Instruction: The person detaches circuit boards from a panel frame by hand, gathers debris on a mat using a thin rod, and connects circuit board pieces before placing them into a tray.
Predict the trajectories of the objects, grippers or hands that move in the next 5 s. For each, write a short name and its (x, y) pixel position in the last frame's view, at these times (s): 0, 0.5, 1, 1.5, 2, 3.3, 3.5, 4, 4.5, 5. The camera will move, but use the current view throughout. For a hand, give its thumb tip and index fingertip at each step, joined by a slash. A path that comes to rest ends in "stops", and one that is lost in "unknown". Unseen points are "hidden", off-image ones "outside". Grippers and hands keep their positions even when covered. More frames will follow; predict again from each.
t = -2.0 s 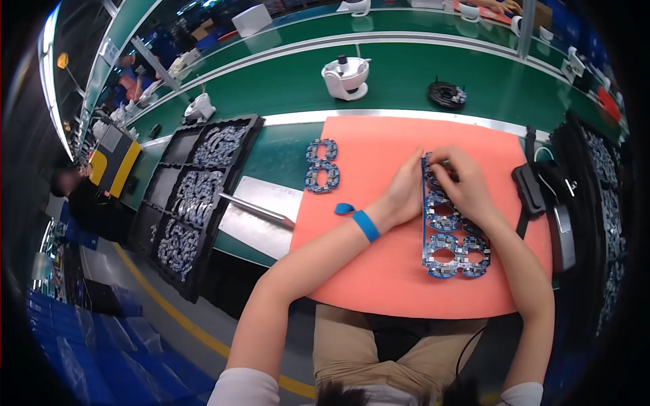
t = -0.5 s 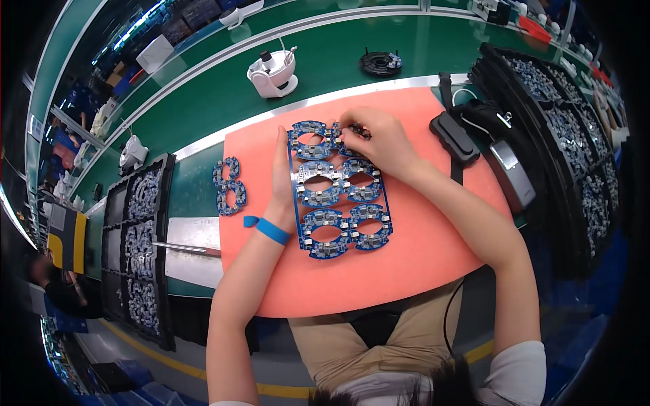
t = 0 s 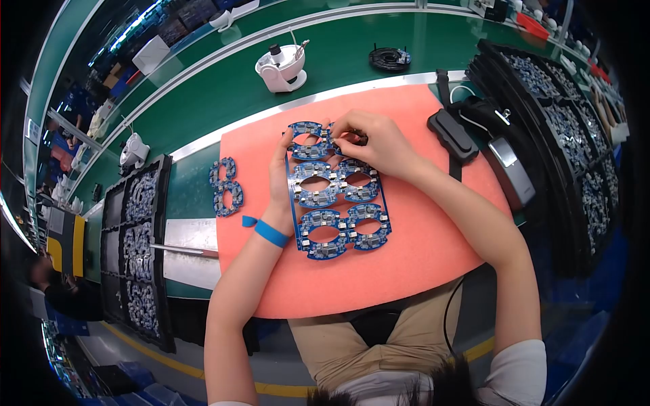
left hand: (290, 128)/(329, 123) (291, 130)/(330, 121) (302, 133)/(336, 121) (299, 139)/(331, 132) (293, 136)/(325, 124) (295, 133)/(327, 132) (296, 131)/(329, 121) (285, 131)/(330, 119) (279, 130)/(323, 118) (278, 131)/(321, 119)
right hand: (341, 145)/(336, 134) (351, 133)/(351, 126) (360, 147)/(355, 142) (365, 150)/(365, 147) (343, 147)/(340, 139) (334, 136)/(334, 131) (349, 133)/(347, 127) (357, 129)/(352, 121) (365, 137)/(359, 128) (362, 142)/(360, 132)

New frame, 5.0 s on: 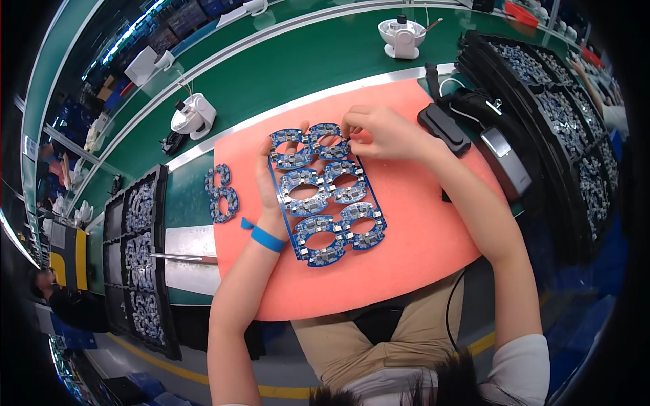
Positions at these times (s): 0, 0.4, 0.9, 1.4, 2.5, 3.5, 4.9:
blue circuit board panel: (324, 189) (323, 184) (308, 163) (322, 159) stops
left hand: (268, 136)/(310, 122) (265, 135)/(304, 118) (233, 134)/(293, 123) (273, 133)/(315, 125) (274, 135)/(315, 123) (279, 134)/(322, 131) (279, 134)/(323, 134)
right hand: (352, 142)/(351, 133) (345, 137)/(346, 129) (339, 125)/(342, 120) (346, 136)/(343, 129) (328, 156)/(322, 144) (320, 156)/(317, 147) (311, 164)/(306, 153)

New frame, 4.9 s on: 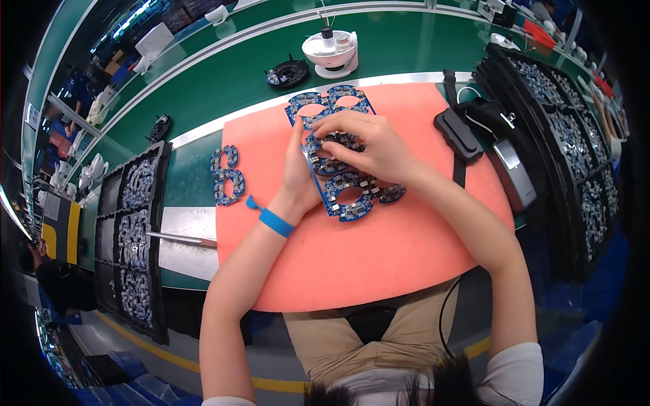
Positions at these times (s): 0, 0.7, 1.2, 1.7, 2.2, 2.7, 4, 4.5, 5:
blue circuit board panel: (340, 152) (336, 147) (331, 141) (330, 142) (329, 142) (328, 142) (320, 138) stops
left hand: (297, 117)/(343, 122) (290, 116)/(338, 114) (280, 112)/(330, 109) (279, 107)/(330, 103) (279, 108)/(326, 106) (277, 113)/(320, 112) (272, 113)/(318, 102) (275, 111)/(322, 102) (273, 110)/(323, 103)
right hand: (329, 150)/(325, 138) (352, 145)/(349, 139) (369, 124)/(362, 113) (367, 128)/(363, 117) (368, 130)/(364, 121) (358, 138)/(350, 128) (348, 170)/(344, 161) (330, 174)/(328, 166) (324, 190)/(312, 184)

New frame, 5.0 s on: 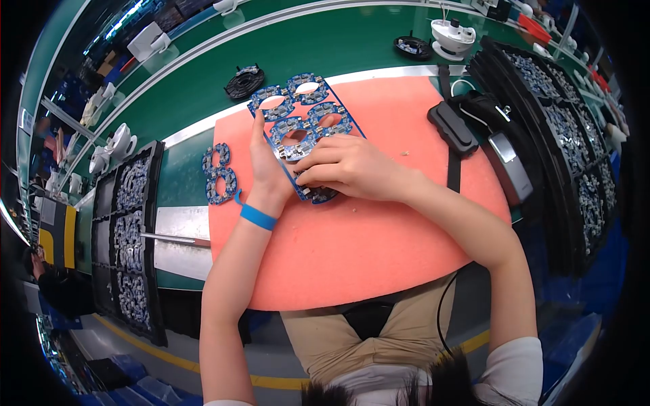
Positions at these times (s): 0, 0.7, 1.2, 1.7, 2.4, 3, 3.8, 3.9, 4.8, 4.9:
blue circuit board panel: (312, 131) (313, 129) (313, 130) (307, 131) (305, 130) (302, 131) (302, 130) (303, 130) (312, 112) (314, 105)
left hand: (262, 107)/(314, 98) (263, 106)/(314, 97) (263, 106)/(315, 98) (258, 107)/(309, 97) (258, 107)/(311, 96) (254, 108)/(304, 98) (251, 109)/(298, 97) (254, 106)/(302, 95) (253, 111)/(294, 99) (259, 112)/(299, 101)
right hand: (317, 187)/(303, 181) (314, 195)/(312, 188) (335, 186)/(329, 180) (339, 173)/(337, 167) (349, 166)/(344, 158) (368, 143)/(360, 136) (359, 157)/(351, 147) (358, 158)/(351, 149) (360, 89)/(353, 91) (363, 89)/(356, 87)

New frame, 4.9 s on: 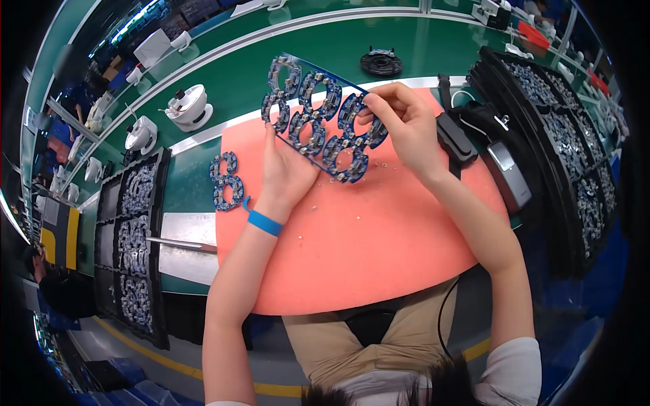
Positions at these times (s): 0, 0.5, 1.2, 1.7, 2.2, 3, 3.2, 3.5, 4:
blue circuit board panel: (322, 116) (310, 112) (192, 169) (146, 222) (145, 224) (172, 211) (176, 169) (223, 107) (243, 128)
left hand: (269, 121)/(308, 112) (275, 116)/(307, 108) (324, 180)/(325, 162) (354, 165)/(351, 153) (361, 164)/(358, 151) (351, 165)/(346, 152) (324, 130)/(330, 126) (201, 137)/(223, 101) (214, 142)/(223, 105)
right hand: (368, 101)/(362, 100) (372, 107)/(349, 107) (249, 94)/(235, 119) (150, 170)/(167, 189) (148, 178)/(165, 192) (179, 164)/(184, 182) (197, 108)/(195, 121) (244, 36)/(250, 55) (179, 206)/(167, 195)

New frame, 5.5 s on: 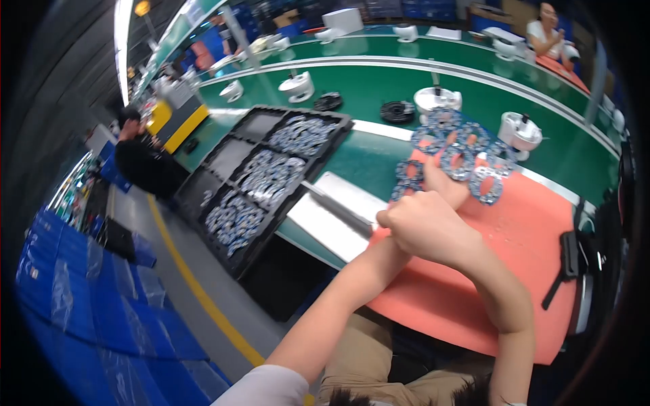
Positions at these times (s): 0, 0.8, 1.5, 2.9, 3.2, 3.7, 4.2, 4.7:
blue circuit board panel: (462, 152) (428, 134) (443, 146) (441, 146) (449, 142) (444, 144) stops
thin blue rod-like strip: hidden (498, 162) (491, 197) (485, 227) (495, 200) (487, 196) (481, 196) (478, 196)
left hand: (437, 146)/(454, 131) (399, 134)/(412, 118) (416, 141)/(432, 127) (420, 139)/(435, 126) (428, 135)/(443, 124) (422, 137)/(437, 125) stops
right hand: (398, 228)/(397, 226) (531, 177)/(529, 174) (518, 210)/(516, 204) (513, 211)/(509, 208) (523, 200)/(523, 198) (518, 205)/(515, 202) (508, 206)/(507, 202) (508, 205)/(505, 202)

